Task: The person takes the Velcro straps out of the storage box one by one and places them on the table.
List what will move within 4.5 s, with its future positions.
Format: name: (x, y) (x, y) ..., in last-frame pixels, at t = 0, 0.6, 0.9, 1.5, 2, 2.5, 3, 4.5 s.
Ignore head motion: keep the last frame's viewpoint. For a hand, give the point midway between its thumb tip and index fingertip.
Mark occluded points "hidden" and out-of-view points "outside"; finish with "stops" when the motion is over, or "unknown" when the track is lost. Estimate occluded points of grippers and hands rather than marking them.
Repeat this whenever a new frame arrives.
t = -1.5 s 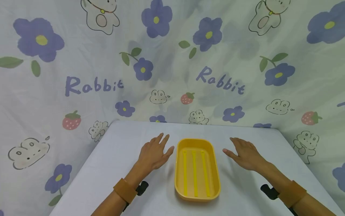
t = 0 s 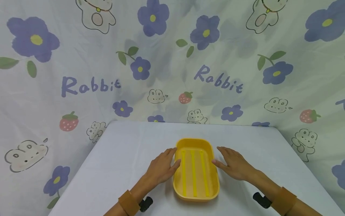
left hand: (173, 155) (171, 160) (170, 162) stops
right hand: (210, 155) (205, 157) (202, 159) (196, 165) (196, 173) (196, 181) stops

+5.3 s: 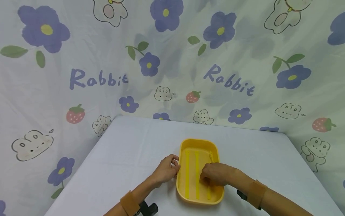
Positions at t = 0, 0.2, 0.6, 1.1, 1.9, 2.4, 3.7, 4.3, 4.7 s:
yellow Velcro strap: (210, 178) (211, 178) (212, 179) (212, 182) (211, 174) (207, 168) (222, 158) (236, 162) (240, 165)
right hand: (201, 186) (203, 186) (205, 187) (203, 187) (199, 178) (197, 169) (213, 145) (227, 147) (232, 150)

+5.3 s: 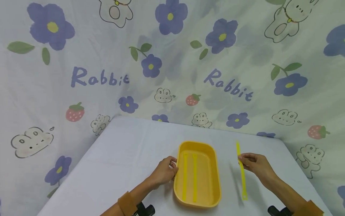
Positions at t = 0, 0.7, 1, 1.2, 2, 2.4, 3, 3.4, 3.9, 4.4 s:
yellow Velcro strap: (243, 172) (245, 181) (247, 184) (248, 185) (247, 186) stops
right hand: (234, 159) (237, 169) (239, 171) (241, 172) (239, 174) (238, 176) stops

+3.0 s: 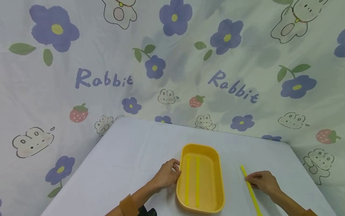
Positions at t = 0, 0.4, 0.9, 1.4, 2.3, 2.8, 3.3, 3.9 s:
yellow Velcro strap: (251, 191) (251, 190) (252, 191) (251, 191) (249, 190) (249, 190) (245, 187) (245, 187)
right hand: (242, 180) (243, 181) (245, 182) (245, 182) (244, 178) (243, 169) (232, 165) (225, 164)

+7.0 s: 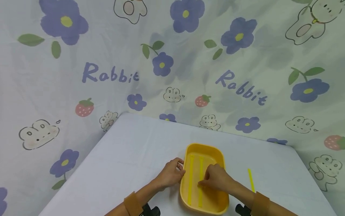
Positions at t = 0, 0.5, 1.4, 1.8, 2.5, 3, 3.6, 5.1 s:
yellow Velcro strap: (201, 182) (201, 182) (202, 183) (206, 183) (209, 186) (211, 184) (212, 176) (236, 172)
right hand: (196, 186) (192, 186) (194, 194) (196, 195) (198, 194) (198, 192) (199, 177) (230, 156)

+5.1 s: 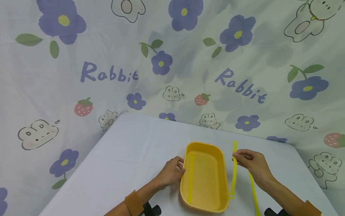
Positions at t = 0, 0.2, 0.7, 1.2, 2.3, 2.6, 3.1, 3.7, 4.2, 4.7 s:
yellow Velcro strap: (235, 170) (239, 171) (243, 179) (242, 186) (242, 191) (244, 191) (242, 190) stops
right hand: (229, 155) (233, 155) (237, 164) (237, 172) (237, 180) (238, 180) (237, 179) (235, 182) stops

